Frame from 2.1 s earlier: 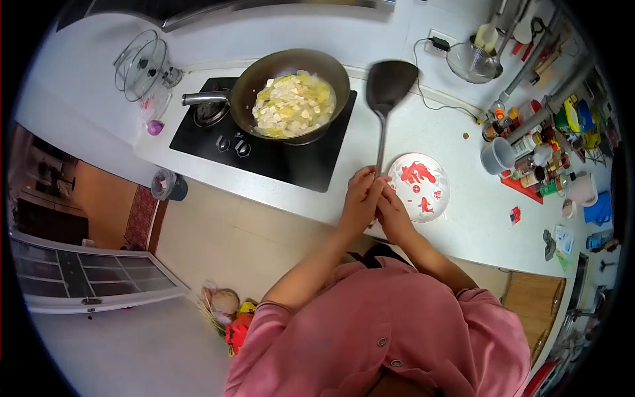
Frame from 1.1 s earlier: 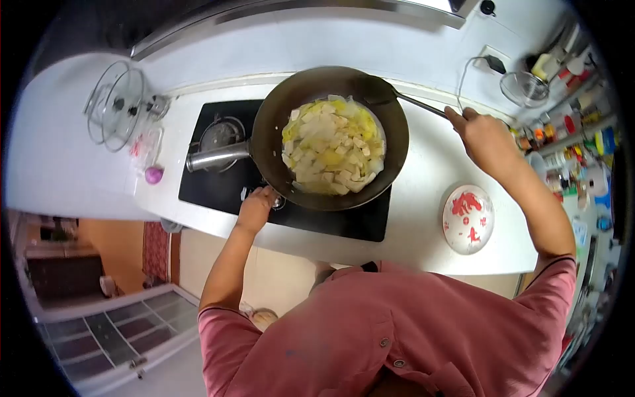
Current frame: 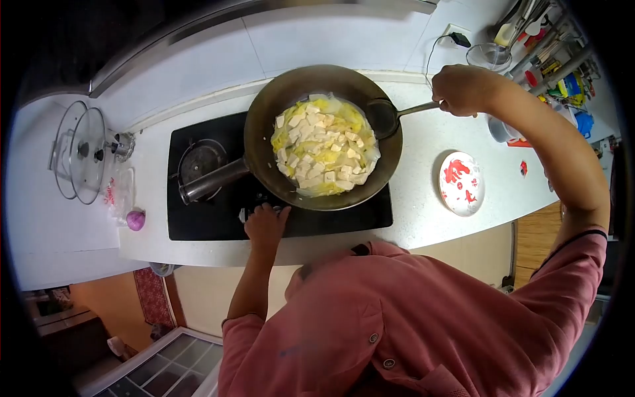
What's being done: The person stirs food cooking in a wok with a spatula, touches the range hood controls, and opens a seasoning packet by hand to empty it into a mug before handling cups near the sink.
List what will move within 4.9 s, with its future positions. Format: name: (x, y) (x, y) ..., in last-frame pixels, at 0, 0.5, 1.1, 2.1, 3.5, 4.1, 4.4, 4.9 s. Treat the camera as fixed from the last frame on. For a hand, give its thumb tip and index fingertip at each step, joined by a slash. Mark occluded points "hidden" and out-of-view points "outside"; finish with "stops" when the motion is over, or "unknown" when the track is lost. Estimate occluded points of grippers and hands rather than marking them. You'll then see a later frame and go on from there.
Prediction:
metal spatula: (405, 112) (380, 133) (361, 142) (390, 96) (395, 156) (351, 150) (357, 142) (353, 110)
tofu and cabbage: (324, 145) (323, 145) (313, 144) (316, 145) (314, 155) (312, 140) (313, 145) (309, 153)
left hand: (288, 209)/(267, 215) (269, 217)/(258, 216) (267, 218)/(261, 214) (265, 230)/(260, 227) (263, 233)/(259, 230) stops
right hand: (447, 104)/(449, 104) (423, 133)/(416, 134) (396, 150)/(384, 140) (439, 101)/(433, 94) (441, 150)/(451, 155) (376, 162)/(372, 152) (397, 153)/(389, 140) (422, 110)/(417, 103)

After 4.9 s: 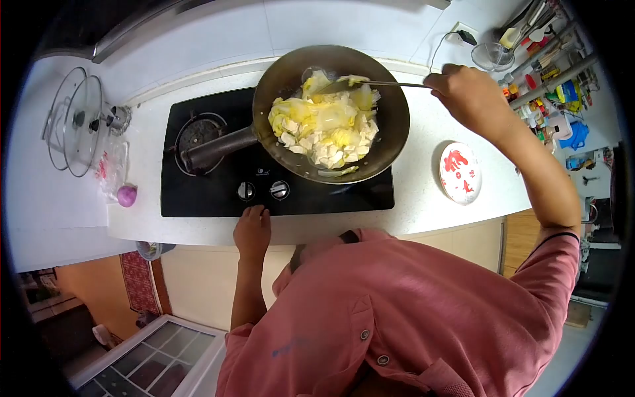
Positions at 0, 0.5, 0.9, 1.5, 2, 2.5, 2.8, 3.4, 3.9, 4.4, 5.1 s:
metal spatula: (371, 83) (336, 103) (392, 137) (322, 100) (367, 68) (401, 78) (416, 92) (408, 113) (405, 137) (476, 187) (449, 184)
left hand: (266, 211)/(262, 208) (264, 214)/(260, 211) (266, 215)/(263, 211) (279, 185)/(268, 198) (280, 185)/(268, 197) (279, 187)/(268, 197) (279, 187)/(268, 197) (283, 181)/(267, 196) (401, 214)/(411, 186) (452, 210)/(453, 202) (427, 200)/(427, 195)
right hand: (437, 89)/(432, 82) (394, 103)/(375, 96) (470, 128)/(453, 118) (391, 109)/(385, 104) (406, 78)/(394, 68) (461, 89)/(450, 81) (461, 85)/(451, 82) (458, 111)/(446, 108) (429, 201)/(430, 186) (426, 210)/(449, 208) (458, 208)/(455, 209)

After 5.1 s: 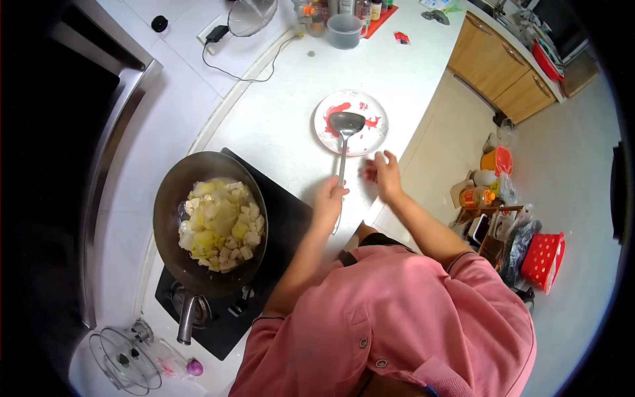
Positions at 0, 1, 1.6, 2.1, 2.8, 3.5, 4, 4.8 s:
metal spatula: (344, 152) (294, 134) (297, 140) stops
white plate with red pattern: (350, 123) (282, 110) stops
left hand: (341, 187)/(340, 179) (328, 175)/(312, 160) (262, 296)/(254, 290) (255, 302)/(241, 298) (251, 302)/(239, 295) (256, 296)/(246, 289) (304, 249)/(298, 241) (335, 144)/(328, 135)
right hand: (377, 154)/(381, 152) (318, 109)/(316, 101) (282, 280)/(270, 281) (259, 300)/(243, 295) (264, 304)/(249, 298) (277, 291)/(267, 286) (323, 187)/(312, 172) (335, 146)/(325, 127)

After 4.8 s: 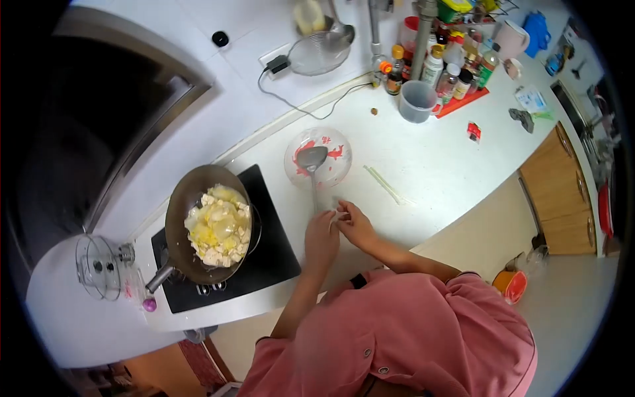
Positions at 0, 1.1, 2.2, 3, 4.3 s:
left hand: (334, 224)/(333, 213) (476, 203)/(482, 190) (453, 247)/(450, 225) (128, 348)/(94, 351) unknown
right hand: (337, 222)/(340, 199) (476, 199)/(475, 181) (458, 234)/(449, 218) (120, 344)/(89, 351) unknown

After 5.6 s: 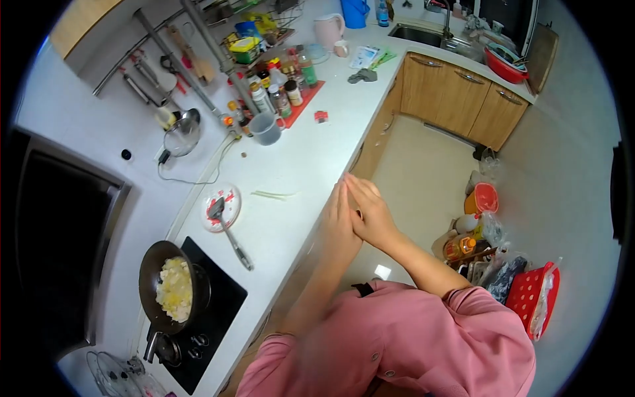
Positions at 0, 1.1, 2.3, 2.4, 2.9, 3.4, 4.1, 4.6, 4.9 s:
small red seasoning packet: (320, 116) (320, 115) (342, 58) (342, 58) (347, 54) (338, 53) (332, 57) (338, 56) (340, 55)
left hand: (359, 209)/(343, 183) (322, 114)/(313, 111) (338, 51)/(338, 52) (337, 51)/(336, 53) (342, 48)/(340, 48) (336, 50)/(335, 52) (331, 53)/(327, 53) (332, 53)/(330, 54) (336, 50)/(333, 51)
right hand: (352, 208)/(347, 179) (368, 101)/(363, 98) (342, 51)/(339, 53) (341, 50)/(338, 51) (341, 49)/(344, 54) (342, 44)/(338, 46) (333, 49)/(329, 51) (333, 51)/(332, 52) (336, 51)/(336, 52)

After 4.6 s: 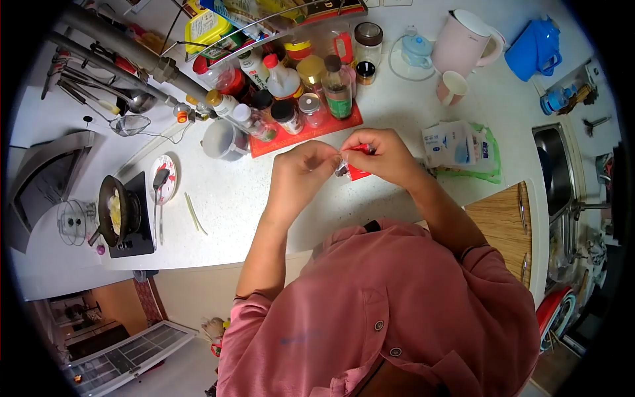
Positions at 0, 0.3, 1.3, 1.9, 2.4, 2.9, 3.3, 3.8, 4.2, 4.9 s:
small red seasoning packet: (355, 164) (354, 171) (377, 159) (479, 134) (508, 125) (477, 90) (477, 88) (481, 88) (480, 95) (480, 99)
left hand: (336, 159)/(334, 157) (336, 173)/(329, 170) (354, 142)/(355, 146) (452, 111)/(454, 113) (497, 105)/(495, 105) (459, 78)/(457, 74) (440, 96)/(435, 89) (453, 112)/(450, 105) (477, 105)/(468, 103) (477, 105)/(475, 108)
right hand: (345, 156)/(344, 154) (346, 166)/(345, 165) (387, 147)/(379, 146) (480, 122)/(476, 119) (505, 106)/(498, 105) (472, 77)/(468, 77) (475, 77)/(470, 76) (485, 85)/(479, 80) (487, 94)/(481, 89) (484, 96)/(478, 95)

